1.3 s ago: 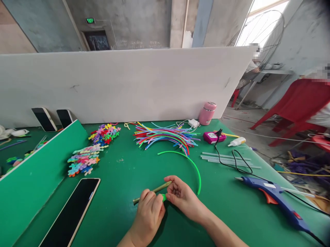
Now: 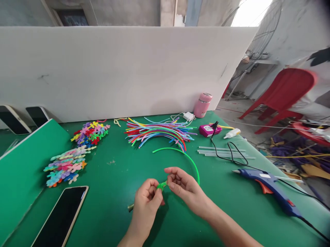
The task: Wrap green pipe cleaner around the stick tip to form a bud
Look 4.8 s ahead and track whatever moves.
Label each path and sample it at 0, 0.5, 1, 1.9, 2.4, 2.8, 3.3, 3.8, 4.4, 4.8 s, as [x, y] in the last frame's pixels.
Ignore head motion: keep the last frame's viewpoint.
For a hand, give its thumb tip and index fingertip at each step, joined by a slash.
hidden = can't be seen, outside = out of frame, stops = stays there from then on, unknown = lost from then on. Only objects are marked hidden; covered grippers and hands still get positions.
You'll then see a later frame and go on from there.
coiled green pipe cleaner: [162, 185] [159, 190] [161, 194] stops
left hand: [161, 188]/[161, 193] [160, 188]/[158, 194] [161, 193]/[162, 196] [165, 192]/[162, 198] [162, 192]/[160, 198] [163, 193]/[159, 199] [161, 194]/[160, 200] stops
right hand: [169, 182]/[165, 173] [164, 187]/[158, 177] [164, 189]/[162, 175] [164, 189]/[162, 178] stops

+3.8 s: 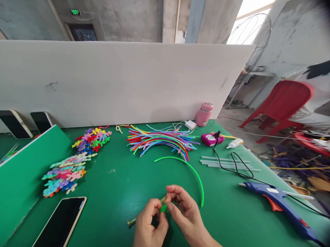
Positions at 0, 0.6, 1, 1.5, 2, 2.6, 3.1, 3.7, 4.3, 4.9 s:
coiled green pipe cleaner: [164, 208] [163, 207] [163, 207] [164, 208] [163, 204] [163, 206] [164, 208] [164, 204] [163, 200] [154, 192]
left hand: [161, 211]/[163, 215] [161, 209]/[161, 214] [162, 209]/[162, 214] [160, 212]/[164, 215] [158, 208]/[164, 207] [160, 209]/[166, 210] [165, 210]/[163, 215] [166, 204]/[164, 206] [163, 205]/[165, 200] [155, 195]/[157, 192]
right hand: [168, 203]/[167, 190] [168, 204]/[168, 189] [168, 204]/[167, 190] [169, 204]/[168, 194] [168, 202]/[167, 187] [168, 202]/[167, 189] [168, 201]/[165, 190] [168, 197]/[167, 190] [167, 198]/[165, 194] [164, 205]/[161, 194]

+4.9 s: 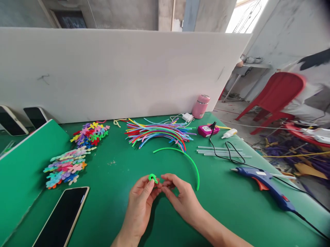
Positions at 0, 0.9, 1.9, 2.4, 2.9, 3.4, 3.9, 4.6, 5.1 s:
coiled green pipe cleaner: [153, 178] [168, 169] [164, 177] [165, 178] stops
left hand: [154, 180]/[155, 178] [166, 174]/[169, 170] [162, 182]/[163, 184] [162, 184]/[166, 185] [162, 183]/[164, 185] [162, 179]/[165, 180] stops
right hand: [163, 190]/[160, 180] [176, 172]/[174, 159] [170, 183]/[166, 171] [171, 182]/[167, 171] [170, 182]/[166, 172] [170, 177]/[167, 172] [168, 179]/[166, 174] [170, 177]/[167, 169] [171, 176]/[167, 170]

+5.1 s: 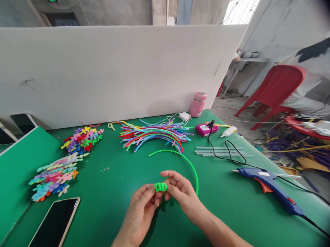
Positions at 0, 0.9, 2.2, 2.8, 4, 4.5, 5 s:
coiled green pipe cleaner: [161, 187] [160, 190] [156, 191] [156, 191] [155, 189] [157, 192] [162, 197]
left hand: [157, 187]/[159, 189] [163, 193]/[164, 192] [163, 193]/[163, 194] [160, 192]/[162, 190] [159, 192]/[157, 188] [161, 197]/[159, 191] [162, 203]/[163, 195]
right hand: [165, 184]/[161, 176] [165, 185]/[162, 174] [164, 190]/[161, 177] [163, 192]/[159, 180] outside unknown

